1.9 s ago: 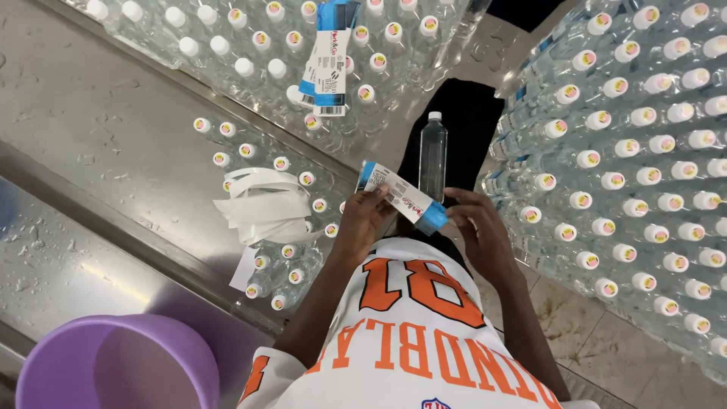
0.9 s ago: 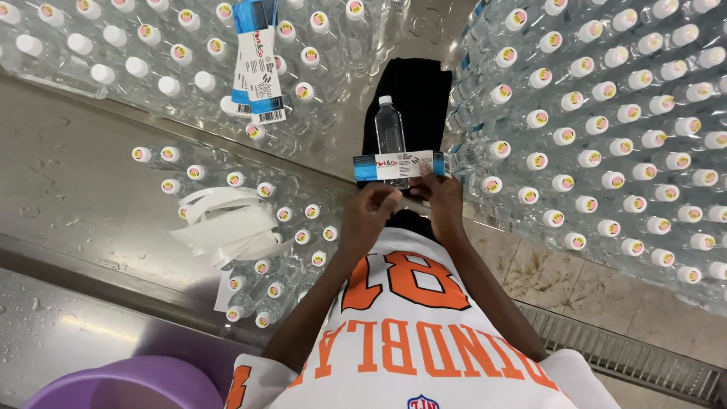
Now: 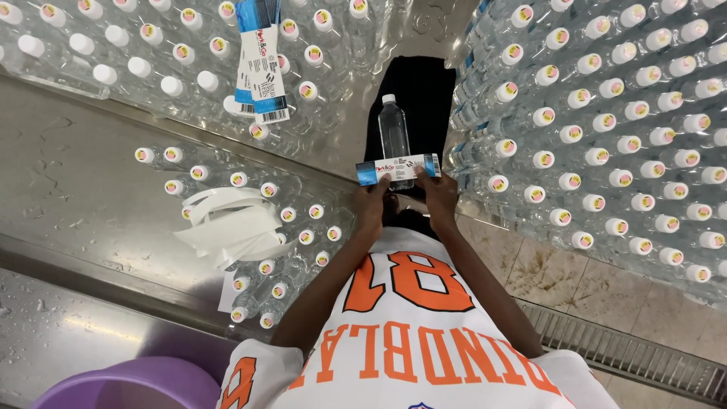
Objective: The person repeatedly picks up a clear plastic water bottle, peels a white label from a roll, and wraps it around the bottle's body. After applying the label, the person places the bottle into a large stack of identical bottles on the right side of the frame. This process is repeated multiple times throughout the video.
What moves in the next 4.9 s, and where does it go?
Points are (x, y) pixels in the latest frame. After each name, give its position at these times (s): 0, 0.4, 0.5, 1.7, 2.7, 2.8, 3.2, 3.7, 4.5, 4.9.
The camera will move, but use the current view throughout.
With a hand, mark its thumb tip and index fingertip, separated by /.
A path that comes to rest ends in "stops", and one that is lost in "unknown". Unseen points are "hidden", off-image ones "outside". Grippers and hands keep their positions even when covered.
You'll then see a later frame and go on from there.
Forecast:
clear plastic water bottle: (394, 141) (394, 141) (394, 141) (394, 138) (365, 159) (363, 159) (364, 168) (370, 172) (493, 174) (468, 197)
blue and white printed label: (399, 168) (398, 169) (398, 169) (392, 169) (405, 173) (407, 168) (412, 167) (397, 193) (435, 155) (421, 201)
left hand: (388, 172)/(384, 178) (387, 173)/(384, 182) (387, 173)/(384, 182) (387, 168)/(385, 175) (351, 133)/(342, 131) (352, 127)/(342, 129) (380, 143)/(359, 137) (412, 159)/(371, 126) (443, 185)/(433, 150) (434, 211)/(425, 178)
right hand: (415, 163)/(417, 170) (414, 162)/(416, 170) (414, 163)/(415, 170) (397, 178)/(421, 166) (409, 198)/(453, 157) (423, 202)/(452, 174) (389, 208)/(413, 153) (454, 186)/(451, 158) (519, 181)/(548, 149) (463, 208)/(494, 161)

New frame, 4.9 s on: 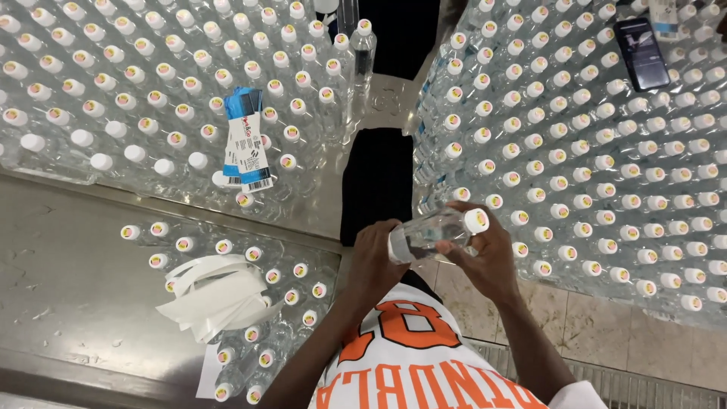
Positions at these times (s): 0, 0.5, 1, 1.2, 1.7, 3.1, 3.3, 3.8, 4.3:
clear plastic water bottle: (437, 234) (405, 158) (414, 72) (413, 69) (422, 74) stops
blue and white printed label: (399, 244) (390, 179) (412, 87) (412, 83) (415, 88) stops
clear plastic water bottle: (361, 53) (361, 53) (361, 53) (361, 53) (361, 53) (354, 193) (360, 194) (366, 194) (370, 201)
blue and white printed label: (250, 143) (250, 143) (250, 143) (250, 143) (250, 143) (249, 139) (252, 138) (327, 172) (340, 189)
left hand: (411, 253)/(399, 223) (357, 255)/(332, 226) (303, 270)/(293, 253) (296, 266)/(285, 249) (301, 254)/(284, 234) (262, 185)/(260, 180) (261, 185)/(259, 182) (289, 216)/(278, 212) (311, 215)/(301, 207)
right hand: (434, 243)/(454, 201) (410, 165)/(420, 124) (409, 72)/(419, 45) (418, 72)/(424, 43) (387, 64)/(389, 15) (353, 202)/(373, 188) (357, 202)/(372, 187) (363, 209)/(380, 188) (386, 239)/(381, 231)

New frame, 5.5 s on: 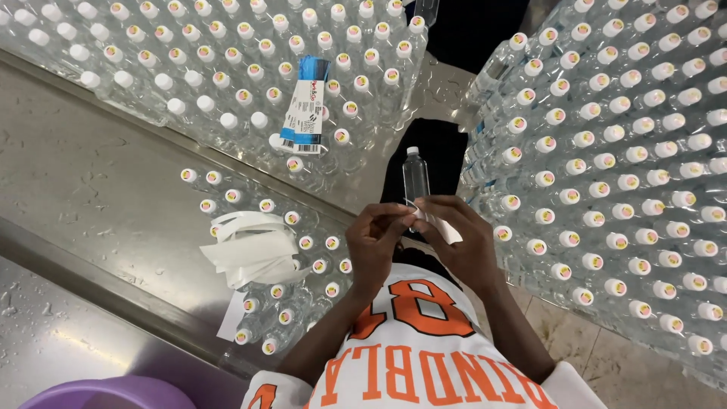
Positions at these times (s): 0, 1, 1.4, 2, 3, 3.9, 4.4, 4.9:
blue and white printed label: (436, 224) (430, 222) (424, 231) (440, 207) (454, 228) (437, 237) (438, 235) (433, 225)
left hand: (410, 216)/(403, 210) (424, 214)/(425, 206) (401, 193)/(402, 173) (399, 197)/(399, 190) (438, 209)/(436, 204) (438, 215)/(445, 205) (422, 207)/(424, 192) (439, 217)/(435, 198)
right hand: (416, 220)/(416, 202) (424, 232)/(429, 201) (432, 217)/(428, 207) (501, 206)/(545, 199) (438, 217)/(442, 203) (446, 214)/(445, 210) (452, 222)/(450, 225) (454, 222)/(453, 215)

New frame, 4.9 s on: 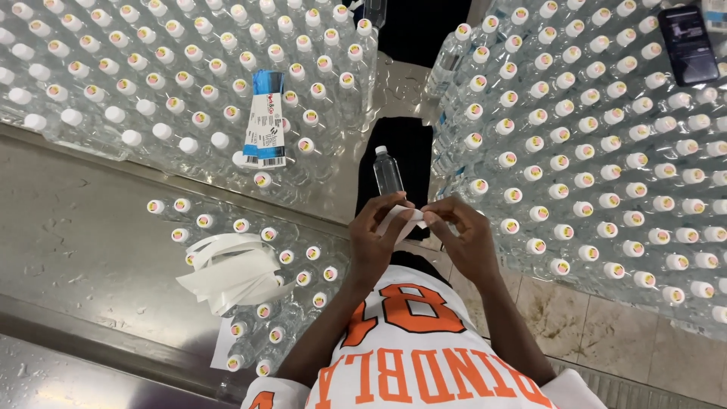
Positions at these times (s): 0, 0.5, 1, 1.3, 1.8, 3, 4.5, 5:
blue and white printed label: (403, 220) (419, 204) (425, 226) (411, 233) (428, 234) (372, 202) (388, 210) (390, 210)
white label backing strip: hidden hidden hidden (385, 228) (219, 266) (228, 272) stops
left hand: (410, 212)/(403, 194) (410, 216)/(412, 204) (399, 222)/(407, 211) (367, 214)/(381, 219) (173, 284)/(183, 281) (345, 201)/(343, 195) (374, 210)/(373, 213) (379, 210)/(375, 216)
right hand: (425, 214)/(424, 208) (433, 211)/(429, 207) (419, 227)/(412, 225) (409, 232)/(405, 228) (464, 213)/(461, 211) (423, 220)/(414, 226) (409, 202)/(416, 203) (410, 204)/(423, 203)

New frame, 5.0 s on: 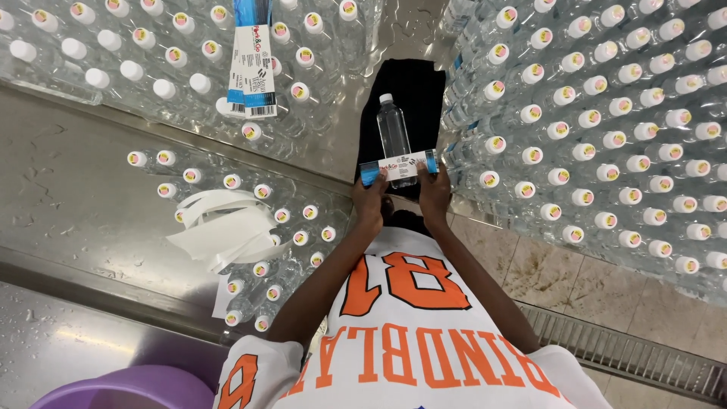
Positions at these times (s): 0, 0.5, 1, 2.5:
clear plastic water bottle: (394, 136) (394, 136) (394, 136) (343, 136)
left hand: (386, 167)/(381, 172) (384, 169)/(380, 171) (383, 170)/(380, 172) (339, 112)/(303, 111)
right hand: (421, 161)/(434, 159) (419, 160)/(435, 160) (418, 161)/(424, 162) (401, 186)/(431, 155)

